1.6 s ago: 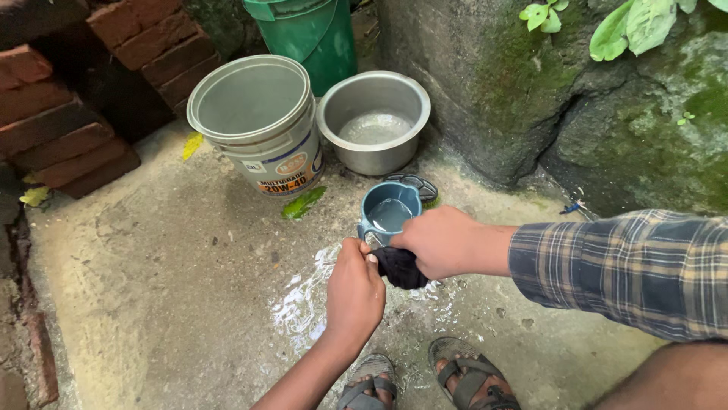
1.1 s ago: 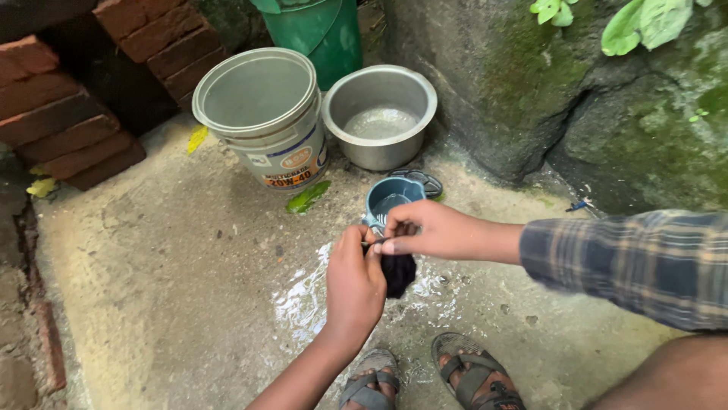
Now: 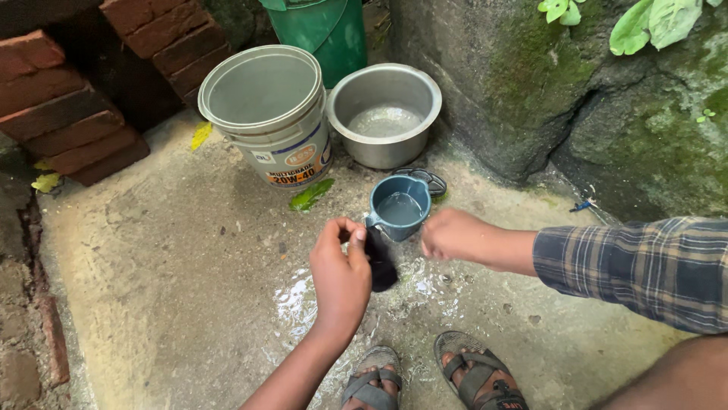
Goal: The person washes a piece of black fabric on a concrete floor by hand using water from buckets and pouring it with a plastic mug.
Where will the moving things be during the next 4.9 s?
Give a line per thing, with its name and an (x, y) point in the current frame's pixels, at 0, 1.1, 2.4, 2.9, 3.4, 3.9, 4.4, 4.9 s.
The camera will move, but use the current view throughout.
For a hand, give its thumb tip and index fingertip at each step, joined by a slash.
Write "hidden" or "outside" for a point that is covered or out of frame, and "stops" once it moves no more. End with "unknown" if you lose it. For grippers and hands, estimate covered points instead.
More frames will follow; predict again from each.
black fabric: (380, 262) (389, 241) (392, 280) (367, 237) (406, 284) (400, 277) (394, 302) (371, 348)
left hand: (358, 232)/(355, 233) (335, 210)/(338, 214) (368, 230)/(337, 226) (331, 209)/(299, 224) (334, 207)/(303, 224) (314, 208)/(287, 225) (317, 248)/(293, 253) (277, 325)/(253, 331)
right hand: (427, 246)/(429, 256) (448, 243)/(416, 205) (435, 274)/(435, 258) (419, 268)/(428, 253) (451, 305)/(453, 291) (443, 239)/(438, 238) (464, 256)/(467, 249) (463, 297)/(476, 288)

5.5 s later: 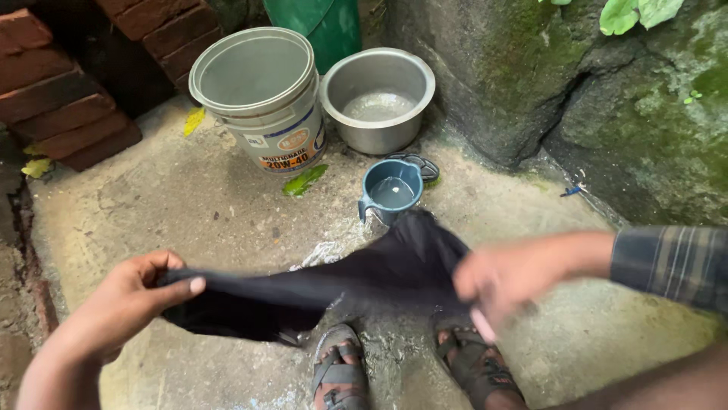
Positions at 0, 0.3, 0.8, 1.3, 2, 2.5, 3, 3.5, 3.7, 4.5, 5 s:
black fabric: (341, 285) (366, 283) (355, 335) (354, 189) (380, 79) (376, 159) (377, 185) (377, 176) (378, 196) (360, 147) (299, 196)
left hand: (201, 284)/(189, 287) (190, 298)/(169, 305) (178, 332)/(154, 336) (253, 165)/(266, 171) (360, 15)/(363, 21) (382, 185)/(380, 185) (360, 183)/(365, 174) (358, 185)/(354, 186) (350, 192)/(348, 192) (342, 220)/(319, 201) (276, 228)/(280, 216)
right hand: (496, 327)/(494, 309) (463, 200)/(463, 190) (467, 289)/(481, 284) (448, 147)/(427, 155) (413, 12)/(398, 19) (391, 184)/(381, 178) (388, 219)/(397, 215) (385, 161)/(393, 165) (377, 183)/(371, 182) (353, 115)/(351, 120) (330, 101)/(337, 111)

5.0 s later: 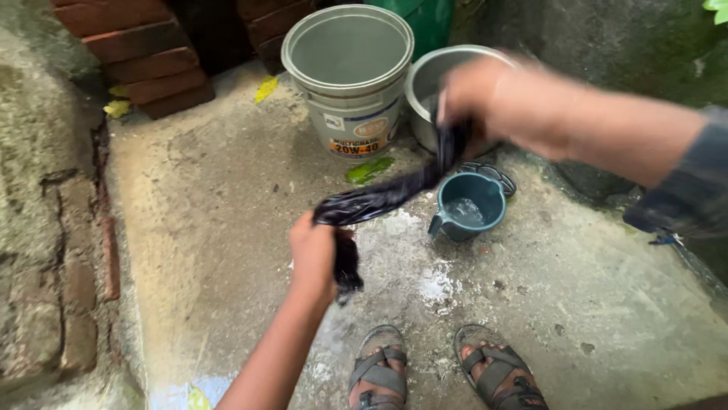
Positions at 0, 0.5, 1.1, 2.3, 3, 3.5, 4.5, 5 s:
black fabric: (375, 202) (324, 251) (303, 229) (341, 260) (304, 292) (329, 220) (320, 230) (315, 235)
left hand: (339, 226)/(344, 214) (317, 259)/(315, 228) (285, 260)/(288, 247) (356, 297)/(343, 276) (296, 278)/(293, 266) (273, 281)/(270, 271) (281, 250)/(268, 236) (277, 258)/(259, 242)
right hand: (440, 109)/(441, 120) (448, 271)/(425, 218) (325, 232)/(315, 205) (330, 240)/(333, 249) (315, 302)/(311, 297) (330, 233)/(331, 229) (291, 304)/(277, 297) (315, 245)/(316, 243)

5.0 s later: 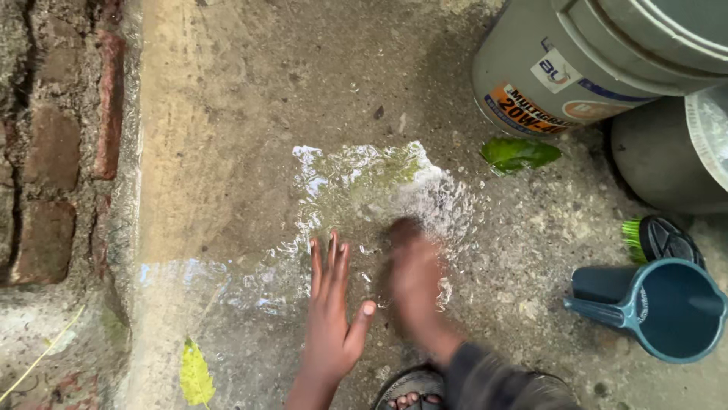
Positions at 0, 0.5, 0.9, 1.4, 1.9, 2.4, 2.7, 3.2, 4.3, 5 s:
black fabric: (404, 233) (486, 216) (298, 328) (502, 208) (359, 289) (405, 231) (395, 239) (379, 253) (395, 364) (413, 363)
left hand: (373, 293)/(345, 240) (332, 285)/(303, 225) (370, 284)/(339, 225) (411, 375)/(402, 311) (357, 306)/(349, 235) (439, 385)/(424, 320) (388, 325)/(375, 270) (449, 361)/(428, 299) (372, 373)/(349, 329) (395, 363)/(411, 335)
right hand: (397, 249)/(399, 245) (489, 236)/(486, 209) (285, 349)/(302, 342) (487, 223)/(495, 193) (373, 310)/(359, 296) (405, 259)/(409, 242) (377, 351)/(357, 329) (385, 294)/(380, 266) (414, 354)/(394, 321) (430, 345)/(413, 332)

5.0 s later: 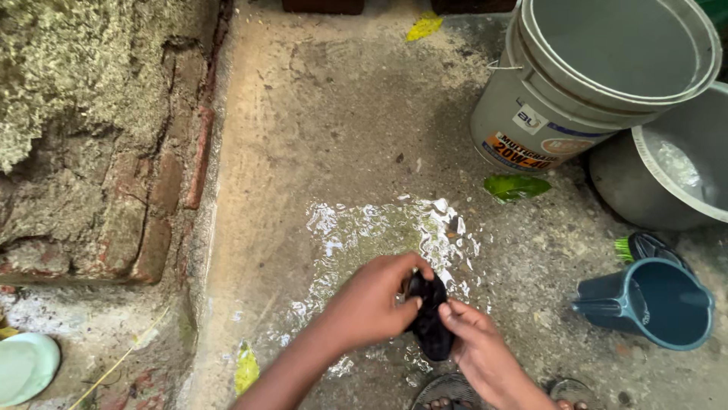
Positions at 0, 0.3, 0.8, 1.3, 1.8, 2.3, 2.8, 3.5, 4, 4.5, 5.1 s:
black fabric: (430, 315) (451, 268) (451, 280) (430, 257) (552, 312) (679, 316) (580, 229) (554, 267) (582, 259) (665, 286) (612, 300)
left hand: (413, 300)/(423, 278) (416, 252)/(417, 230) (430, 281)/(423, 282) (415, 252)/(421, 241) (572, 310)/(552, 312) (686, 291)/(660, 291) (323, 235)/(309, 253) (458, 261)/(452, 239) (604, 283)/(615, 225) (611, 345)/(633, 324) (617, 394)/(633, 376)
right hand: (446, 312)/(431, 306) (491, 274)/(471, 268) (473, 287)/(464, 282) (484, 317)/(467, 318) (561, 324)/(546, 308) outside/(726, 298) outside (684, 238)/(638, 246) (555, 295)/(559, 252) (694, 294)/(697, 278) (603, 291)/(603, 268)

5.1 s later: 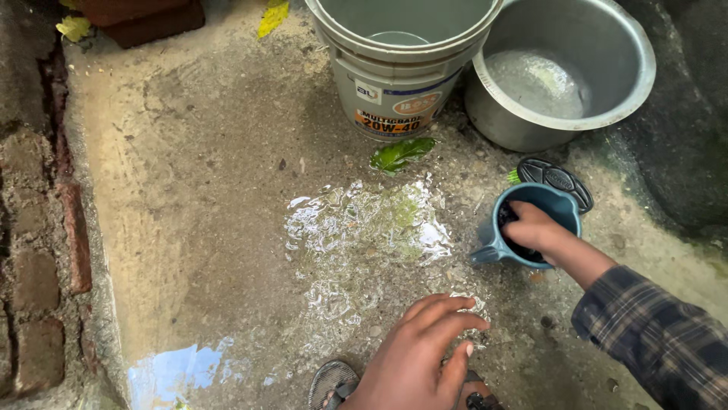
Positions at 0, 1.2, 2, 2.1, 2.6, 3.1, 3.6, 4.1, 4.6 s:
black fabric: (518, 233) (317, 305) (305, 264) (335, 271) (322, 157) (218, 346) (257, 189) (293, 302) (261, 270)
left hand: (462, 353)/(478, 329) (289, 267)/(301, 283) (273, 253)/(247, 240) (266, 254)/(243, 243) (239, 256)/(228, 244) (218, 255)/(208, 244) (181, 272)/(176, 258) (200, 272)/(205, 261) (222, 259)/(225, 247)
right hand: (507, 228)/(505, 205) (347, 353)/(332, 308) (319, 276)/(293, 243) (316, 306)/(285, 288) (328, 177)/(318, 151) (227, 353)/(223, 347) (259, 196)/(243, 181) (275, 324)/(259, 316) (250, 303)/(238, 280)

